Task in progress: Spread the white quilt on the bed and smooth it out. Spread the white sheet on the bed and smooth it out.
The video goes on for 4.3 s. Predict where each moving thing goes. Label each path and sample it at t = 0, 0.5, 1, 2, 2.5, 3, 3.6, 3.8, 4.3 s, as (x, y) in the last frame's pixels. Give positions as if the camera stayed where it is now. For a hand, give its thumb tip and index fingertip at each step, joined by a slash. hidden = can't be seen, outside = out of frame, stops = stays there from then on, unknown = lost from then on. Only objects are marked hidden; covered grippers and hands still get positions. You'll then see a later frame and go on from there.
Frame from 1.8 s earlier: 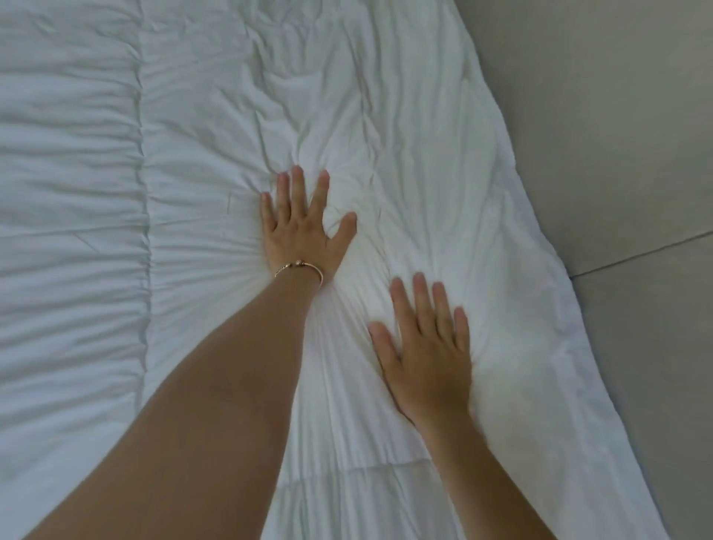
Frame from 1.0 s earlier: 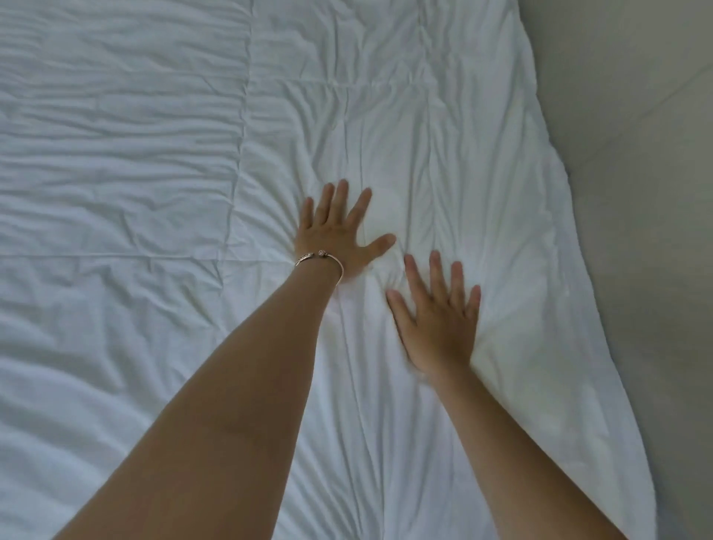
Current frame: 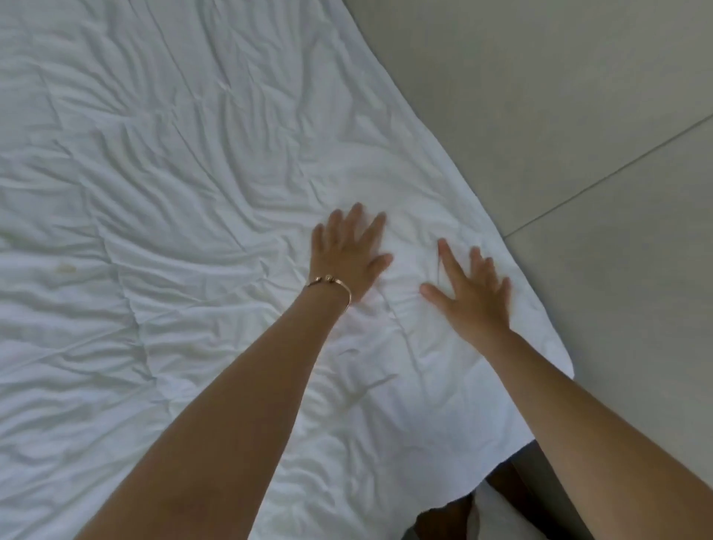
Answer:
white quilt: (212, 256) (312, 218) (281, 284) (167, 335) hidden hidden hidden hidden hidden
left hand: (390, 251)/(381, 208) (453, 233)/(453, 214) (482, 359)/(473, 297) outside/(372, 490) unknown
right hand: (422, 282)/(445, 241) (484, 273)/(499, 234) (502, 374)/(553, 350) outside/(416, 508) unknown

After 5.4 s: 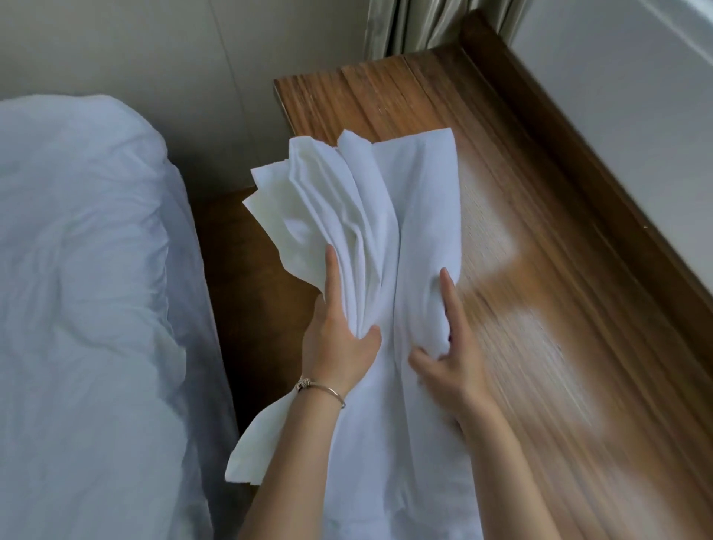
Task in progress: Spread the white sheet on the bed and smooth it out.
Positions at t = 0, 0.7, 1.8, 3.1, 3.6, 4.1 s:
white sheet: (384, 323) outside outside hidden hidden outside
left hand: (377, 323)/(326, 246) outside unknown
right hand: (421, 354)/(440, 275) outside unknown

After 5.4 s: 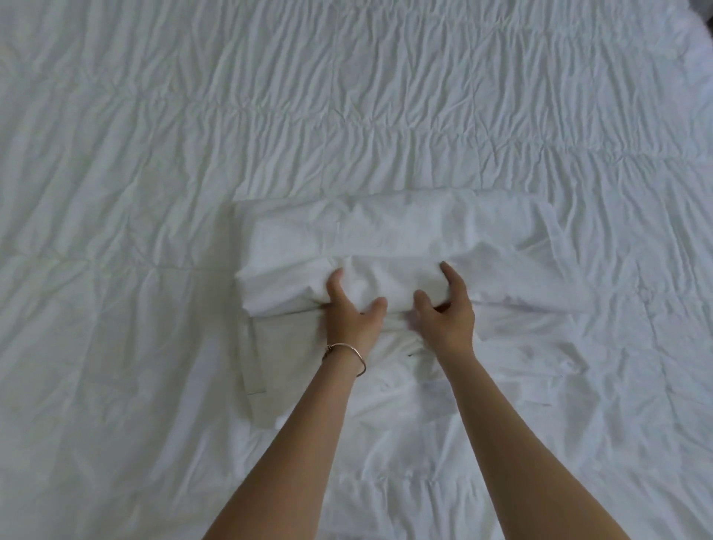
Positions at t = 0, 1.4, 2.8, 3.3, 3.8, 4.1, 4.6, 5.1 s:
white sheet: (407, 295) (407, 256) (405, 254) (394, 241) (409, 223) (408, 222) (412, 210) (415, 154)
left hand: (379, 297)/(339, 267) (370, 405)/(380, 351) (290, 351)/(277, 366) (320, 272)/(326, 256) (397, 290)/(368, 216) (335, 262)/(375, 217) (343, 107)/(343, 87) (383, 42)/outside
right hand: (422, 292)/(447, 262) (443, 397)/(441, 348) (326, 408)/(337, 351) (392, 322)/(391, 283) (475, 246)/(467, 263) (447, 305)/(447, 237) (471, 124)/(474, 127) (444, 60)/(439, 12)

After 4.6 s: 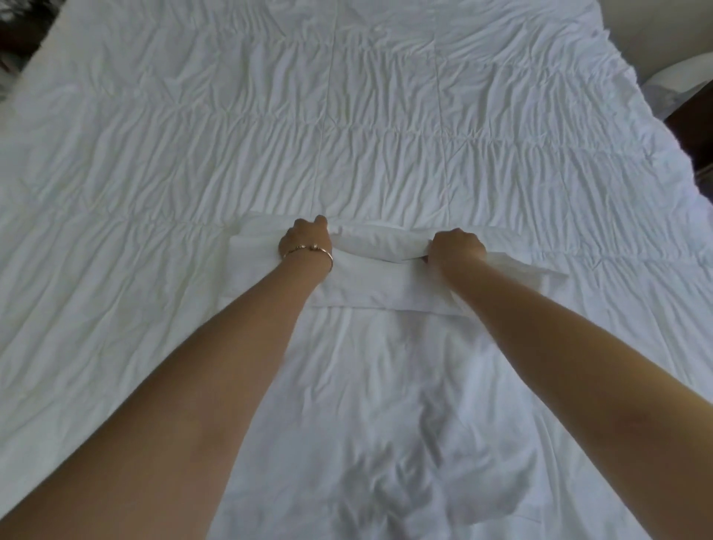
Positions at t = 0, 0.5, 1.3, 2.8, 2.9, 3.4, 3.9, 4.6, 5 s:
white sheet: (384, 334) (386, 279) (374, 330) (374, 381) (374, 384) (386, 362) (364, 360) (210, 409) (242, 397)
left hand: (314, 241)/(315, 219) (351, 183)/(354, 131) (365, 493)/(354, 436) (369, 539)/(354, 510) outside/(393, 506) (443, 525)/(442, 510) (373, 508)/(375, 511) (29, 500)/(13, 515) (95, 493)/(79, 442)
right hand: (439, 251)/(444, 250) (409, 195)/(402, 157) (394, 510)/(400, 444) outside/(518, 490) outside/(535, 502) (520, 474)/(539, 468) (512, 473)/(508, 459) outside (156, 492)/(202, 444)

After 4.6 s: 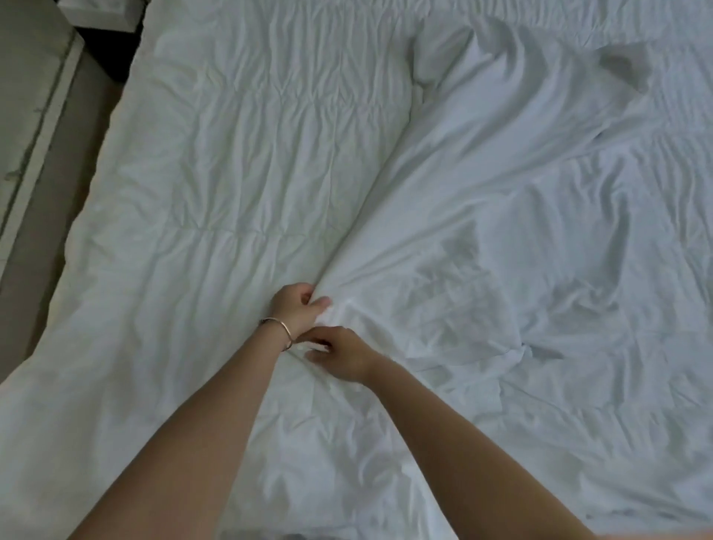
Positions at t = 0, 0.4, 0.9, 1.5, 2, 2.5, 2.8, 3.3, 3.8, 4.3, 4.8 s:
white sheet: (490, 212) (493, 215) (448, 202) (441, 200) (472, 171) (474, 171) (491, 156) (476, 139) (455, 110) (407, 96) (410, 115)
left hand: (325, 301)/(316, 311) (366, 301)/(343, 266) (215, 244)/(216, 231) (447, 195)/(452, 169) (532, 191)/(539, 158) (503, 190)/(540, 158) (471, 106)/(488, 77) (385, 101)/(374, 77) (361, 40)/(351, 17) outside (402, 100)/(389, 76)
right hand: (309, 357)/(296, 346) (415, 298)/(439, 267) (393, 275)/(398, 239) (455, 221)/(482, 188) (479, 222)/(525, 196) (482, 215)/(529, 197) (450, 172)/(484, 133) (412, 135)/(450, 103) (402, 155)/(429, 106) (400, 156)/(428, 107) (448, 109)/(440, 97)

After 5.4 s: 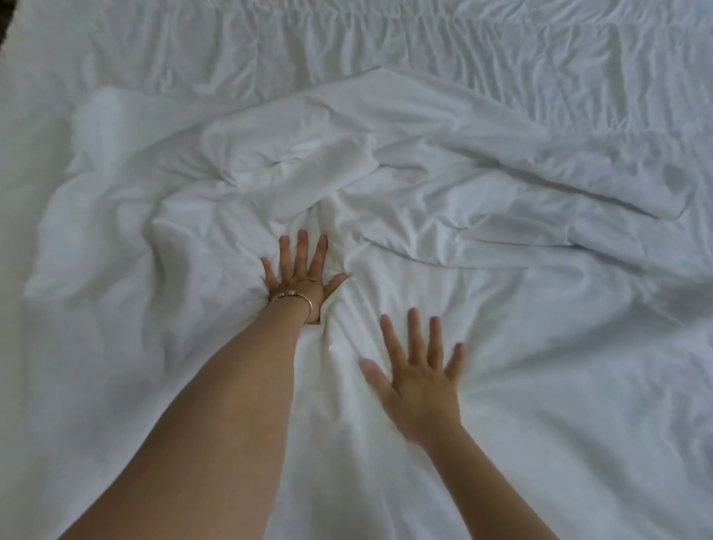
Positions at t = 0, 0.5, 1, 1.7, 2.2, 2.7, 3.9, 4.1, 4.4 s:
white sheet: (356, 289) (361, 428) outside outside outside outside outside outside outside
left hand: (347, 270)/(320, 234) (315, 379)/(309, 338) outside outside outside outside outside outside outside
right hand: (371, 363)/(391, 317) (376, 375)/(391, 334) outside outside outside outside outside outside outside

